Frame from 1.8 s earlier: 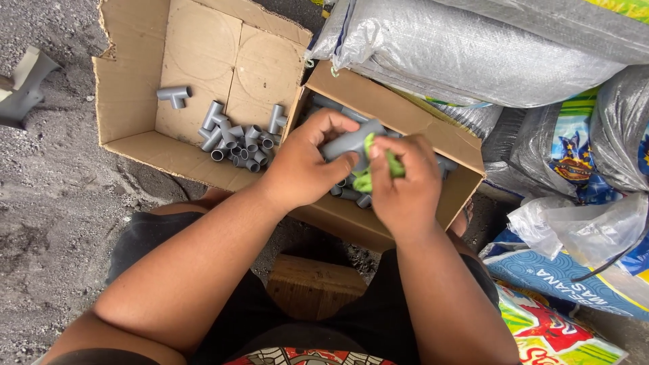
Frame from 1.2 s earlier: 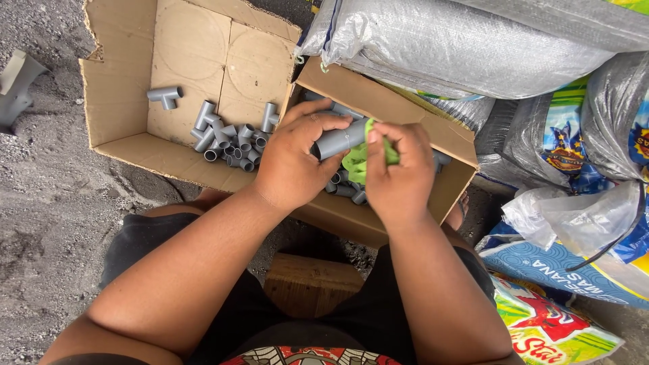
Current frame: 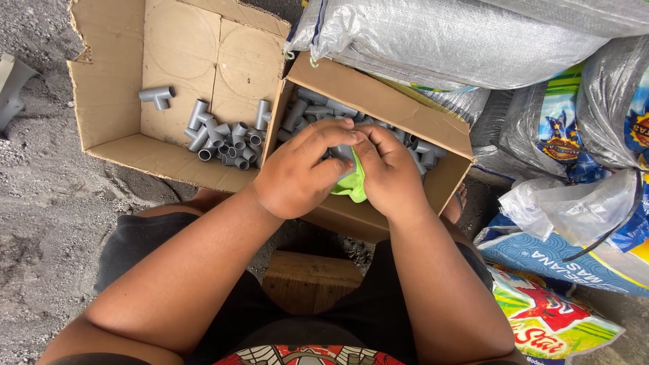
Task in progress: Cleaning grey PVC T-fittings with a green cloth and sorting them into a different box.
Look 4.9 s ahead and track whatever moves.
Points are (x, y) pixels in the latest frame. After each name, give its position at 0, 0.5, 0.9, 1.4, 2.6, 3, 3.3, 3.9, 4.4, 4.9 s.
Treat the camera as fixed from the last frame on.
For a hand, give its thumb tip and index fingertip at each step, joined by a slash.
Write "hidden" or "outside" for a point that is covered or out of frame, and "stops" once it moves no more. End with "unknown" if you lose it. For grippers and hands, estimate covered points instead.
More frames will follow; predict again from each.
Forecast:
grey PVC T-fitting: (342, 155) (349, 137) (343, 129) (333, 140) (326, 146) (320, 134) (327, 134) (335, 142) stops
green cloth: (352, 181) (362, 164) (357, 164) (356, 172) (352, 165) (344, 174) (344, 169) (346, 192) stops
left hand: (356, 158)/(351, 163) (353, 160)/(344, 110) (345, 149)/(337, 110) (324, 114)/(333, 124) (307, 120)/(318, 139) (333, 128)/(325, 137) (332, 131)/(333, 130) (344, 144)/(342, 133) (341, 139)/(334, 130) (345, 141)/(332, 128)
right hand: (359, 131)/(344, 132) (381, 120)/(374, 110) (367, 124)/(371, 110) (357, 137)/(360, 128) (352, 142)/(345, 138) (347, 144)/(341, 142) (354, 137)/(350, 135) (350, 142)/(345, 138) (355, 142)/(351, 140) (349, 146)/(343, 144)

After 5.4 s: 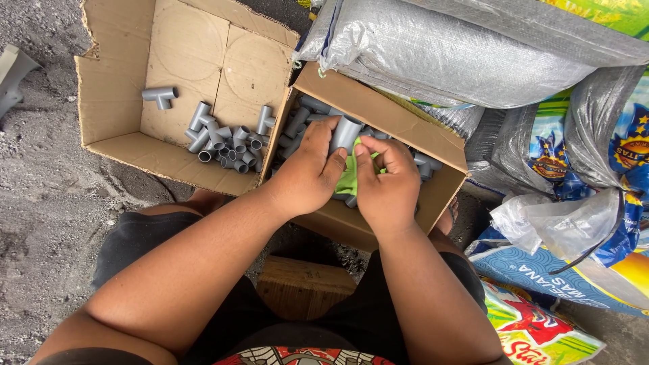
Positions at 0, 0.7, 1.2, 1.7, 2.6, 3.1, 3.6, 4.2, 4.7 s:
grey PVC T-fitting: (345, 136) (350, 141) (351, 144) (353, 141) (356, 144) (362, 146) (360, 149) (337, 147) (351, 143)
green cloth: (351, 173) (349, 174) (360, 169) (358, 169) (350, 182) (353, 187) (369, 170) (354, 171) (354, 177)
left hand: (338, 146)/(340, 126) (342, 159)/(351, 122) (348, 157)/(356, 126) (345, 153)/(358, 120) (351, 160)/(359, 131) (353, 165)/(365, 135) (346, 144)/(360, 128) (311, 113)/(338, 137) (348, 132)/(344, 151)
right hand: (366, 146)/(366, 137) (359, 152)/(353, 142) (379, 143)/(378, 134) (374, 147)/(374, 141) (353, 159)/(351, 156) (350, 163)/(349, 158) (378, 148)/(378, 141) (355, 153)/(353, 141) (369, 151)/(369, 134)

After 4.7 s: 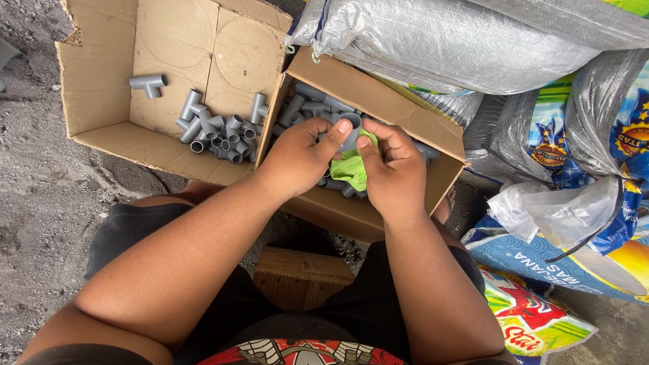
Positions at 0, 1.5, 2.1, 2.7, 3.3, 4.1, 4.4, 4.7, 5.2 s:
grey PVC T-fitting: (347, 132) (342, 131) (343, 138) (355, 126) (363, 124) (354, 128) (348, 122) stops
green cloth: (351, 166) (342, 159) (362, 156) (370, 159) (362, 158) (365, 156) (360, 155) (357, 162) (357, 160)
left hand: (344, 119)/(341, 140) (322, 109)/(330, 162) (330, 110)/(335, 168) (347, 141)/(338, 115) (338, 127)/(344, 132) (344, 122)/(351, 117) (344, 127)/(350, 112) (341, 128)/(346, 113) (338, 129)/(341, 125)
right hand: (366, 140)/(366, 122) (346, 138)/(343, 166) (364, 126)/(357, 152) (378, 115)/(371, 127) (356, 140)/(363, 122) (371, 125)/(366, 151) (355, 133)/(358, 137) (350, 139)/(352, 131) (352, 139)/(355, 118)

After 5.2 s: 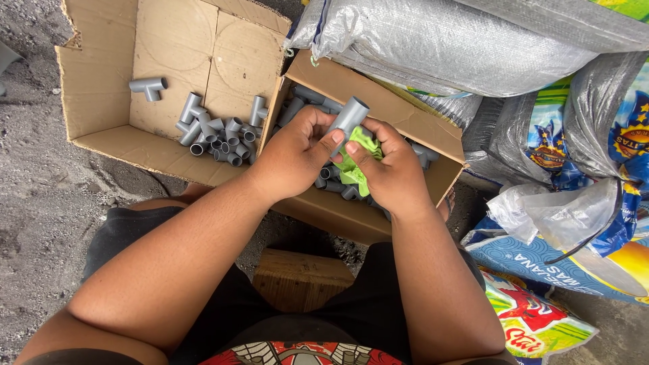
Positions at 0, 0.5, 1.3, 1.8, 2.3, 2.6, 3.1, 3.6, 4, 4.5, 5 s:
grey PVC T-fitting: (346, 123) (351, 125) (343, 119) (344, 120) (345, 121) (347, 125) (343, 123) (346, 125) (340, 130) (331, 123) (335, 133)
green cloth: (356, 162) (365, 155) (353, 156) (356, 153) (360, 153) (366, 151) (362, 152) (367, 154) (360, 156) (355, 157) (352, 150)
left hand: (337, 132)/(340, 127) (342, 141)/(346, 117) (338, 133)/(341, 112) (342, 138)/(344, 115) (344, 138)/(344, 118) (348, 143)/(347, 122) (346, 145)/(347, 123) (348, 146)/(350, 123) (338, 149)/(326, 122) (337, 135)/(309, 126) (336, 122)/(329, 152)
right hand: (351, 141)/(354, 120) (382, 124)/(398, 127) (362, 139)/(370, 109) (370, 133)/(378, 114) (371, 133)/(375, 122) (388, 129)/(391, 115) (364, 143)/(363, 128) (375, 135)/(377, 121) (376, 138)/(375, 124) (353, 147)/(351, 135) (366, 138)/(360, 121)

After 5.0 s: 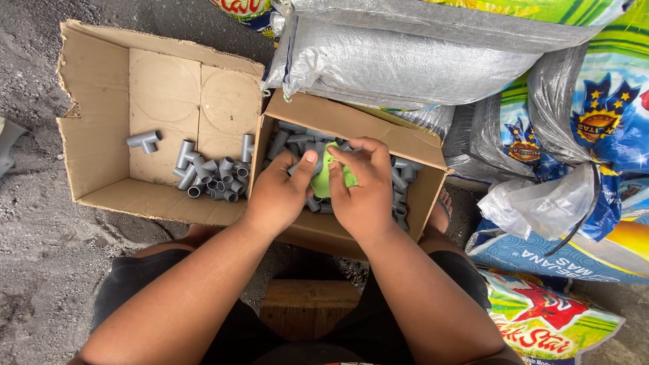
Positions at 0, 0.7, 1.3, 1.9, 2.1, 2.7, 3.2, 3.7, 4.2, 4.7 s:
grey PVC T-fitting: (312, 160) (306, 163) (316, 157) (315, 157) (315, 154) (317, 172) (325, 168) (335, 176) (335, 176) (312, 165)
green cloth: (328, 174) (327, 170) (336, 172) (332, 175) (348, 178) (331, 192) (333, 197) (347, 190) (350, 178) (332, 177)
left hand: (310, 151)/(310, 178) (318, 156)/(313, 185) (300, 146)/(310, 181) (294, 145)/(309, 186) (294, 143)/(305, 184) (287, 167)/(301, 195) (310, 173)/(316, 195) (319, 171)/(329, 176) (335, 181)/(337, 171) (316, 166)/(317, 163)
right hand: (339, 161)/(331, 147) (331, 167)/(322, 143) (326, 174)/(314, 151) (339, 160)/(339, 149) (317, 182)/(316, 174) (339, 175)/(332, 176) (351, 176)/(343, 173) (366, 163)/(351, 160) (366, 155)/(350, 154) (333, 166)/(327, 155)

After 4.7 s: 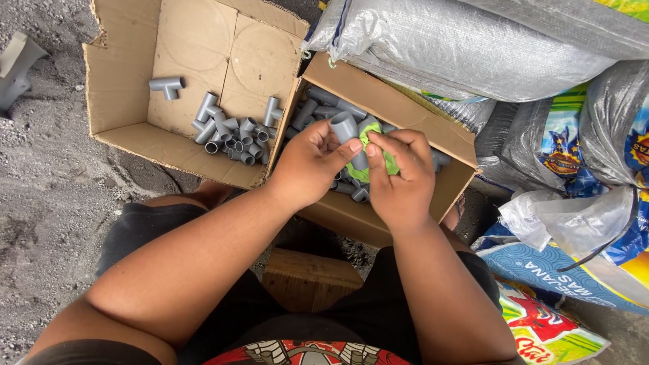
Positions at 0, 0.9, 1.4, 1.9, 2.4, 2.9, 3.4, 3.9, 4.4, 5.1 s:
grey PVC T-fitting: (349, 138) (359, 135) (358, 141) (361, 155) (364, 147) (360, 156) (363, 155) (357, 137) (357, 143) (353, 131)
green cloth: (371, 154) (384, 160) (381, 158) (375, 162) (374, 163) (374, 160) (371, 165) (374, 161) (368, 163) (378, 160)
left hand: (354, 139)/(353, 137) (370, 151)/(363, 133) (364, 156)/(361, 130) (355, 160)/(367, 134) (359, 158)/(368, 130) (355, 164)/(367, 141) (358, 162)/(367, 141) (354, 148)/(359, 120) (352, 153)/(358, 131) (350, 138)/(342, 109)
right hand: (374, 142)/(371, 130) (387, 149)/(382, 142) (386, 143)/(383, 133) (384, 150)/(377, 142) (395, 140)/(391, 136) (386, 150)/(379, 145) (393, 146)/(386, 141) (400, 151)/(393, 146) (377, 154)/(371, 150) (397, 148)/(390, 145)

